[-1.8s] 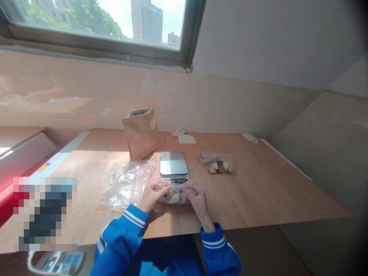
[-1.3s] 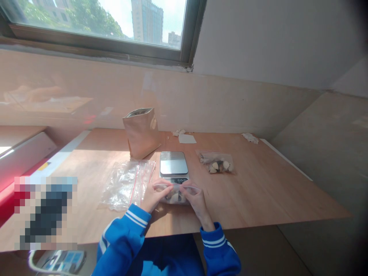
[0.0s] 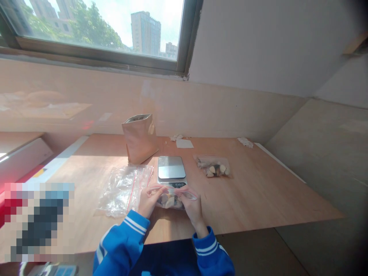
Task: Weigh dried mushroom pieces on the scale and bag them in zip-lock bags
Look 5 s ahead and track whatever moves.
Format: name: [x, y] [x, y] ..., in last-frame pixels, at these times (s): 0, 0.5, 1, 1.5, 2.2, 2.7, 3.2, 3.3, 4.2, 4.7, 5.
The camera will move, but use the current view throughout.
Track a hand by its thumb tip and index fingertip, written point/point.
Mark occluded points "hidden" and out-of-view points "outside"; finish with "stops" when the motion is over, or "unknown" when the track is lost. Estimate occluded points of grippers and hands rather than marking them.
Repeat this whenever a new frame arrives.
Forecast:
filled zip-lock bag of mushrooms: [171, 199] [184, 193] [222, 179] [216, 180] [217, 177] stops
brown kraft pouch with red label: [140, 140] [140, 140] [140, 140] [139, 139] [154, 159] [155, 162] [154, 163] [155, 163] [153, 158] stops
left hand: [166, 188]/[167, 191] [166, 174]/[177, 181] [142, 158]/[121, 152] [138, 161]/[133, 156] [136, 162]/[138, 155] stops
right hand: [175, 190]/[176, 193] [206, 180]/[191, 188] [240, 164]/[229, 175] [216, 175]/[220, 169] [163, 170]/[158, 170] unknown

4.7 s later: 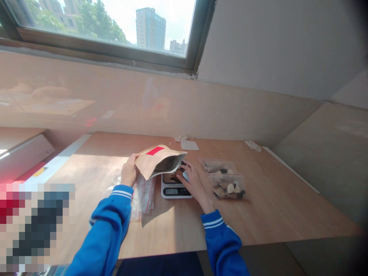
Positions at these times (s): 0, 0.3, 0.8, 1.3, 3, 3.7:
right hand: [180, 174]/[179, 166] [186, 168]/[181, 166] [187, 166]/[187, 164] [186, 169]/[184, 166] [156, 178]/[155, 164] [186, 178]/[183, 171]

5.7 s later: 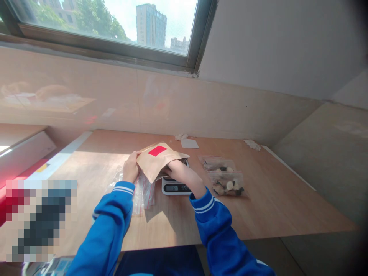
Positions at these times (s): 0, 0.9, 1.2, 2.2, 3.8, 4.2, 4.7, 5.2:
brown kraft pouch with red label: [159, 159] [156, 148] [156, 148] [155, 145] [161, 162] [161, 162] [161, 163] [160, 160]

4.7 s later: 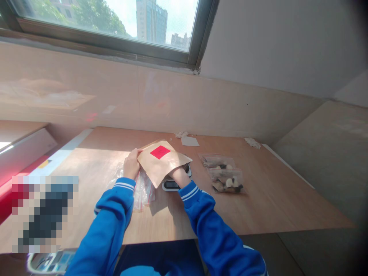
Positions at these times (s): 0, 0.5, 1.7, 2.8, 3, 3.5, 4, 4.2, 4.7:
brown kraft pouch with red label: [162, 160] [160, 157] [156, 143] [150, 137] stops
long tan dried mushroom slice: [171, 171] [171, 171] [171, 171] [170, 171] [179, 173] [198, 179] stops
pale tan dried mushroom piece: hidden hidden [192, 157] hidden hidden hidden hidden [170, 169] [170, 171]

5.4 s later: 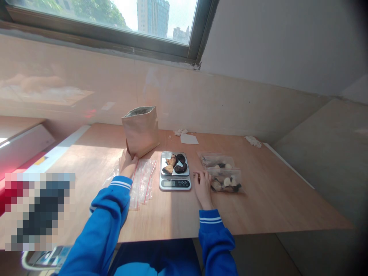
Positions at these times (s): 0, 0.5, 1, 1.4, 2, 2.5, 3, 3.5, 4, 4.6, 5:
clear zip-lock bag with red seal: hidden hidden [126, 180] [125, 180] [150, 164] [147, 170] [149, 172] [152, 172] [152, 172] [151, 164] [145, 166]
dark curved dried mushroom piece: [180, 169] [180, 169] [180, 169] [180, 169] [179, 170] [179, 170] [173, 158] [153, 168] [154, 169] [149, 168] [146, 168]
pale tan dried mushroom piece: [167, 169] [167, 169] [167, 169] [167, 169] [167, 169] [167, 169] [167, 169] [167, 169] [170, 171] [154, 165] [146, 169]
left hand: [136, 154]/[132, 150] [131, 152]/[123, 142] unknown
right hand: [198, 174]/[193, 174] [200, 175]/[195, 174] [204, 178]/[199, 173] [204, 175]/[198, 171] [172, 172]/[172, 181] [183, 173]/[181, 168] [176, 160]/[174, 161] [174, 160]/[169, 159] [169, 171]/[168, 165] [151, 166]/[153, 162] [167, 159]/[162, 154]

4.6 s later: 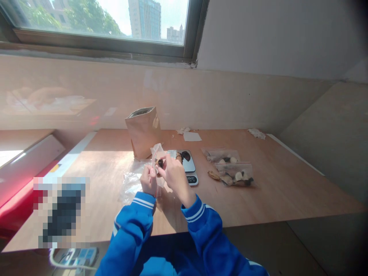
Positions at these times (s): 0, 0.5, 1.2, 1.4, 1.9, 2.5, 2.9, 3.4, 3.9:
pale tan dried mushroom piece: [160, 163] [153, 168] [153, 169] [154, 168] hidden hidden hidden hidden hidden
brown dried mushroom piece: [179, 157] [179, 157] [179, 158] [180, 157] [155, 158] [151, 162] [151, 163] [152, 163] [154, 163]
left hand: [152, 168]/[154, 176] [142, 167]/[147, 175] [144, 166]/[148, 174] [144, 166]/[148, 174] [147, 165]/[151, 174] [141, 164]/[146, 172] [140, 162]/[144, 172] [144, 163]/[147, 173] [144, 164]/[148, 173]
right hand: [158, 165]/[160, 161] [172, 156]/[168, 153] [177, 161]/[177, 156] [178, 159]/[177, 156] [155, 160]/[153, 154] [180, 155]/[177, 150] [187, 157]/[183, 155] [159, 157]/[154, 157] [163, 160]/[157, 160]

